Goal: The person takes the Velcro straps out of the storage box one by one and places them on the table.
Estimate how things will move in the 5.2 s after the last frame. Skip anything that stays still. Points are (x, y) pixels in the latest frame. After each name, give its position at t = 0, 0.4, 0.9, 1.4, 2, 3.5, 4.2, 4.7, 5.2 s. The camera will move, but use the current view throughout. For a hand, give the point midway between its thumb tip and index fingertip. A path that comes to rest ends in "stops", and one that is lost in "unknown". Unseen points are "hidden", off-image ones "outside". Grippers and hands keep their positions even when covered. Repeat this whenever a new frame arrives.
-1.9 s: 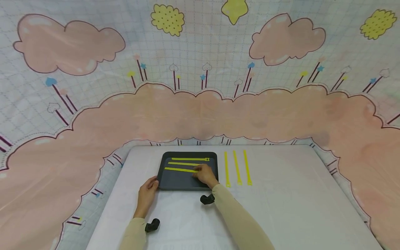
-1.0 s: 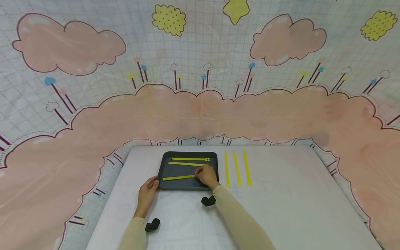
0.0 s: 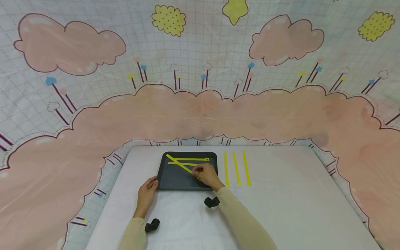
yellow Velcro strap: (184, 167) (185, 166) (192, 164) (205, 162) (228, 159) (259, 165) stops
right hand: (188, 173) (190, 172) (198, 171) (208, 171) (227, 170) (256, 172) (255, 173) (255, 174) (255, 169)

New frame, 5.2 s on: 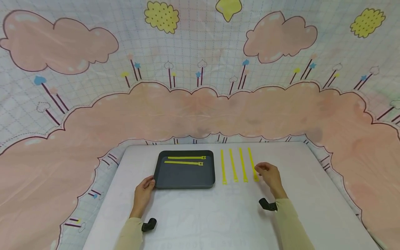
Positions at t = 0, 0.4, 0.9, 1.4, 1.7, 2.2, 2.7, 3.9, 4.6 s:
right hand: (251, 166) (246, 161) (233, 157) (211, 161) (201, 160) (190, 160) (189, 161) (189, 165) (188, 170)

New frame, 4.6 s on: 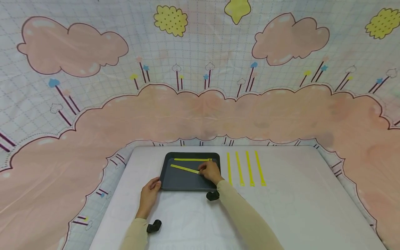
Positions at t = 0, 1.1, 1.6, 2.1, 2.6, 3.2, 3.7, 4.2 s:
yellow Velcro strap: (190, 170) (192, 169) (198, 164) (205, 163) (216, 159) (230, 157) (243, 156) (258, 158)
right hand: (194, 172) (193, 171) (197, 167) (203, 165) (214, 161) (227, 159) (240, 158) (255, 160)

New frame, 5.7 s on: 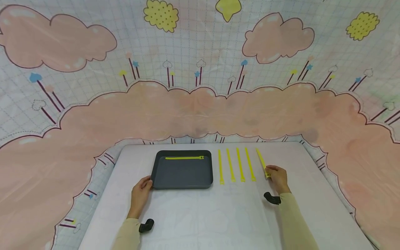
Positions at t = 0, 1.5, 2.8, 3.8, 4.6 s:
right hand: (262, 167) (261, 163) (230, 149) (202, 152) (193, 155)

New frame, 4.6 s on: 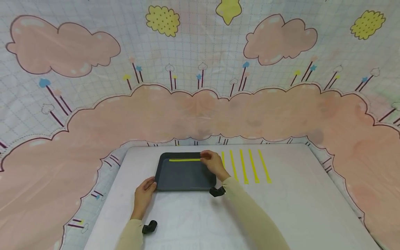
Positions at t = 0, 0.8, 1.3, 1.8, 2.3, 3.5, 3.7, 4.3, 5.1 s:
yellow Velcro strap: (188, 160) (188, 160) (187, 160) (187, 162) (186, 163) (187, 165) (189, 167) (188, 165) (197, 158)
right hand: (196, 156) (194, 157) (192, 160) (193, 163) (193, 164) (189, 166) (189, 167) (190, 168) (200, 163)

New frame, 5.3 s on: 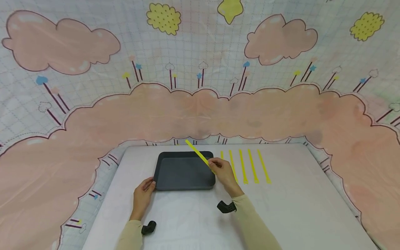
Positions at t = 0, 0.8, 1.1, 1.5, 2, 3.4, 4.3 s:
yellow Velcro strap: (201, 156) (224, 159) (235, 160) (250, 164) (265, 168) (275, 164) (274, 165)
right hand: (204, 162) (225, 165) (235, 166) (251, 171) (265, 173) (276, 169) (270, 165)

